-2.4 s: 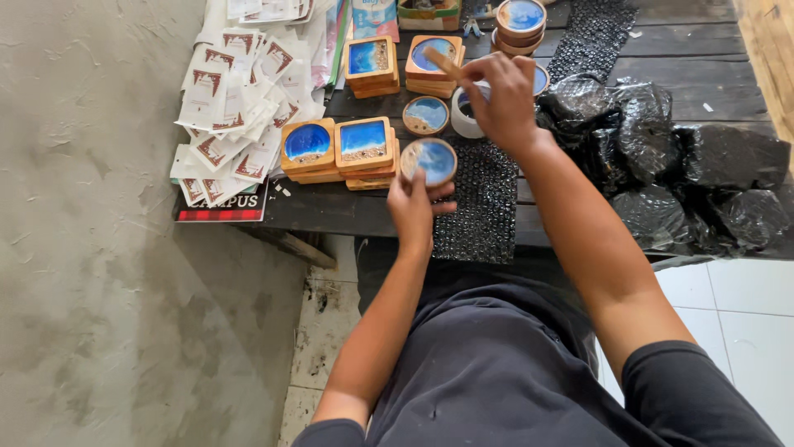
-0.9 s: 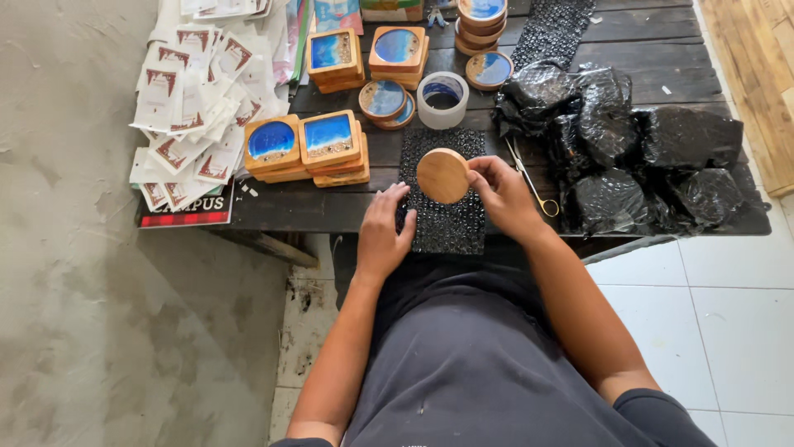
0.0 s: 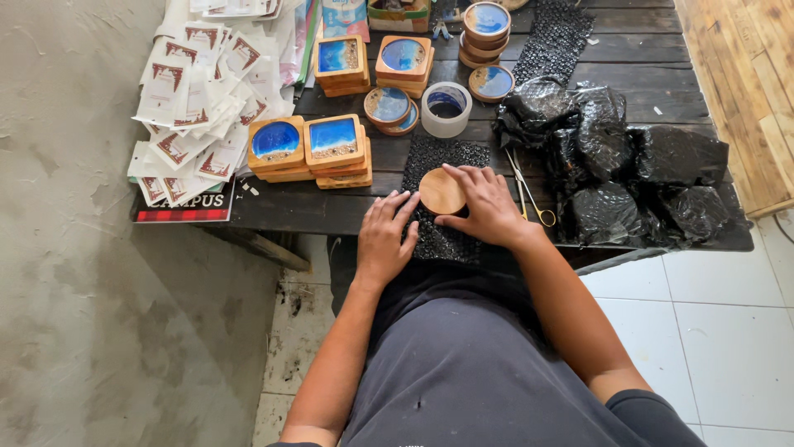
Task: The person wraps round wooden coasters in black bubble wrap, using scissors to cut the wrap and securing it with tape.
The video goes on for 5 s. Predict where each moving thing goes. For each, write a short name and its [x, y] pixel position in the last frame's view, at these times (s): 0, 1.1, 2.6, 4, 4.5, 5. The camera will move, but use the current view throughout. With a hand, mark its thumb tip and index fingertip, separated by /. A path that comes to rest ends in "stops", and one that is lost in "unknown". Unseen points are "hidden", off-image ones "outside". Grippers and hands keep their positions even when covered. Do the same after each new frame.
round wooden coaster with blue ocean resin and BALI lettering: [443, 190] [470, 238] [477, 261] [475, 266] [479, 275] [480, 283]
left hand: [416, 224]/[420, 194] [482, 226]/[462, 198] [479, 250]/[487, 210] [470, 246]/[483, 220] [470, 257]/[485, 227] [469, 275]/[488, 235]
right hand: [442, 220]/[446, 164] [504, 219]/[488, 176] [522, 235]/[498, 198] [513, 238]/[488, 199] [520, 246]/[493, 206] [526, 258]/[497, 213]

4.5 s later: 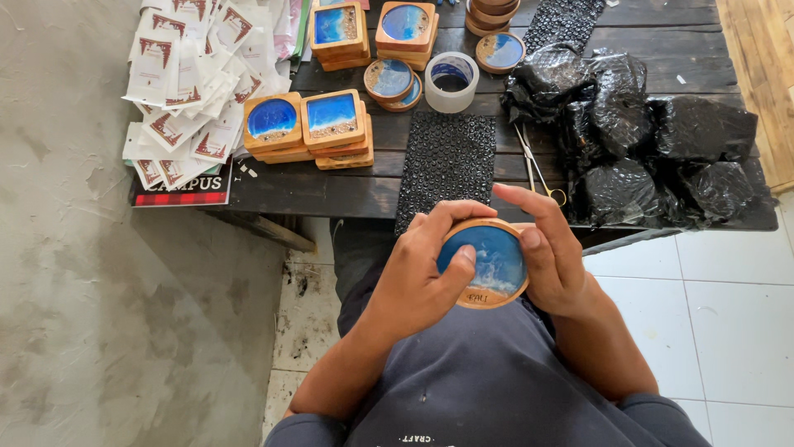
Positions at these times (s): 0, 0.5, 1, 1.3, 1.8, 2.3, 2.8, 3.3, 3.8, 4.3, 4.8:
round wooden coaster with blue ocean resin and BALI lettering: [483, 263] [484, 272] [483, 270] [484, 269] [482, 268] [479, 254] [503, 267] [501, 280] [502, 298] [501, 302] [501, 294]
left hand: [473, 245]/[490, 213] [472, 265]/[493, 222] [475, 271]/[491, 220] [468, 256]/[490, 218] [477, 254]/[490, 219] [439, 224]/[455, 202] [498, 345]/[482, 223] [491, 361]/[491, 245] [488, 387]/[472, 267] [489, 390]/[476, 274] [487, 386]/[469, 279]
right hand: [528, 232]/[499, 189] [534, 245]/[503, 197] [530, 244]/[500, 193] [531, 242]/[501, 192] [526, 240]/[499, 190] [490, 331]/[491, 200] [558, 340]/[534, 212] [547, 356]/[538, 219] [557, 371]/[547, 236] [558, 371]/[541, 233] [556, 363]/[545, 231]

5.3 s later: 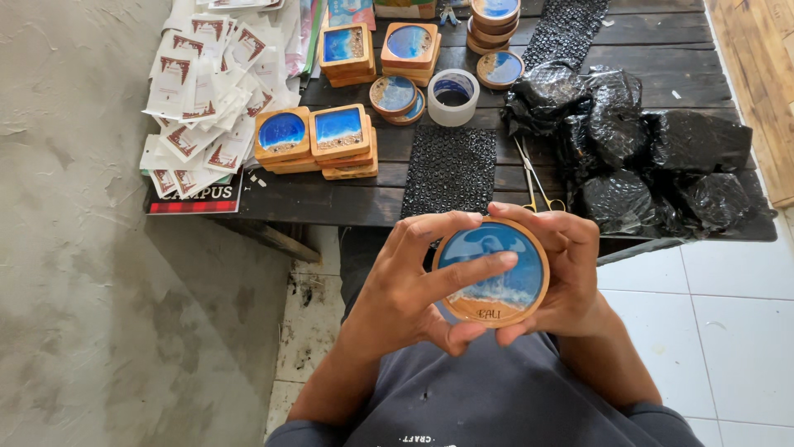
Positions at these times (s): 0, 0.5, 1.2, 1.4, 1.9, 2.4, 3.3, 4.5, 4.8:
round wooden coaster with blue ocean resin and BALI lettering: [491, 272] [496, 268] [497, 266] [497, 264] [500, 271] [494, 280] [496, 281] [481, 264] [471, 240]
left hand: [487, 336]/[507, 264] [482, 331]/[496, 306] [477, 324]/[498, 317] [479, 321]/[513, 315] [486, 343]/[467, 217] [484, 352]/[475, 226] [464, 350]/[473, 224] [480, 313]/[477, 212] [454, 222]/[461, 208]
right hand: [508, 347]/[542, 226] [515, 340]/[548, 213] [509, 338]/[556, 206] [510, 338]/[558, 204] [515, 343]/[558, 211] [498, 350]/[512, 259] [499, 355]/[554, 257] [486, 327]/[566, 260] [467, 286]/[516, 214]

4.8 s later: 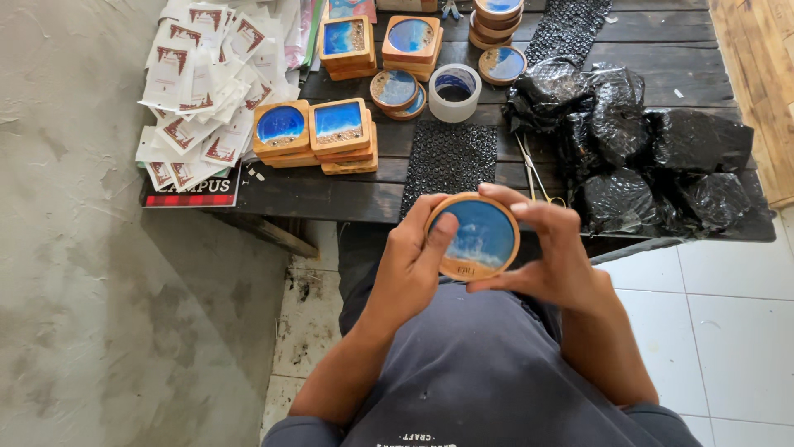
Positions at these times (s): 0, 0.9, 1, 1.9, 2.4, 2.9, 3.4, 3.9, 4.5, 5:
round wooden coaster with blue ocean resin and BALI lettering: [473, 237] [464, 225] [454, 219] [440, 179] [440, 183] [439, 181] [453, 161] [447, 173] [446, 179] [443, 162]
black bubble wrap sheet: [450, 174] [450, 174] [450, 174] [450, 174] [450, 174] [450, 174] [450, 174] [450, 174] [423, 209] [434, 178]
left hand: [456, 219]/[464, 205] [449, 195]/[461, 196] [424, 184]/[452, 205] [449, 199]/[417, 153] [427, 155]/[434, 176] [414, 157]/[426, 176] [431, 164]/[428, 150] [414, 187]/[426, 162] [425, 216]/[428, 210] [424, 166]/[411, 179]
right hand: [468, 284]/[519, 211] [483, 197]/[478, 184] [449, 271]/[452, 180] [437, 204]/[444, 139] [425, 215]/[443, 156] [426, 216]/[452, 152] [487, 144]/[471, 140] [450, 204]/[465, 153] [456, 206]/[463, 157] [467, 176]/[474, 169]

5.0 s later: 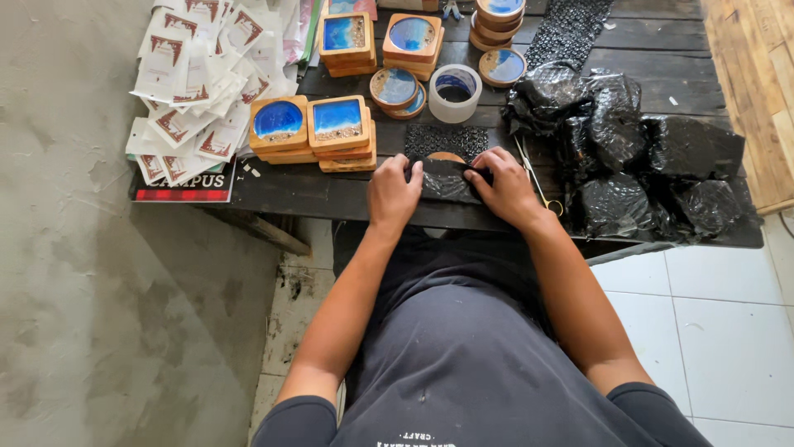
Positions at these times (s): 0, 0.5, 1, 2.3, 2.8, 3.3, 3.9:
black bubble wrap sheet: [444, 180] [465, 176] [452, 176] [447, 168] [440, 176] [451, 178] [449, 180]
left hand: [424, 168]/[411, 180] [447, 190]/[449, 178] [437, 182]/[442, 176] [441, 185]/[437, 185] [440, 187]/[438, 174] [443, 185]/[440, 174] [443, 195]/[440, 176]
right hand: [467, 178]/[473, 172] [458, 146]/[459, 136] [458, 149]/[458, 130] [450, 178]/[444, 160] [457, 178]/[444, 172] [451, 199]/[448, 180] [452, 198]/[448, 183]

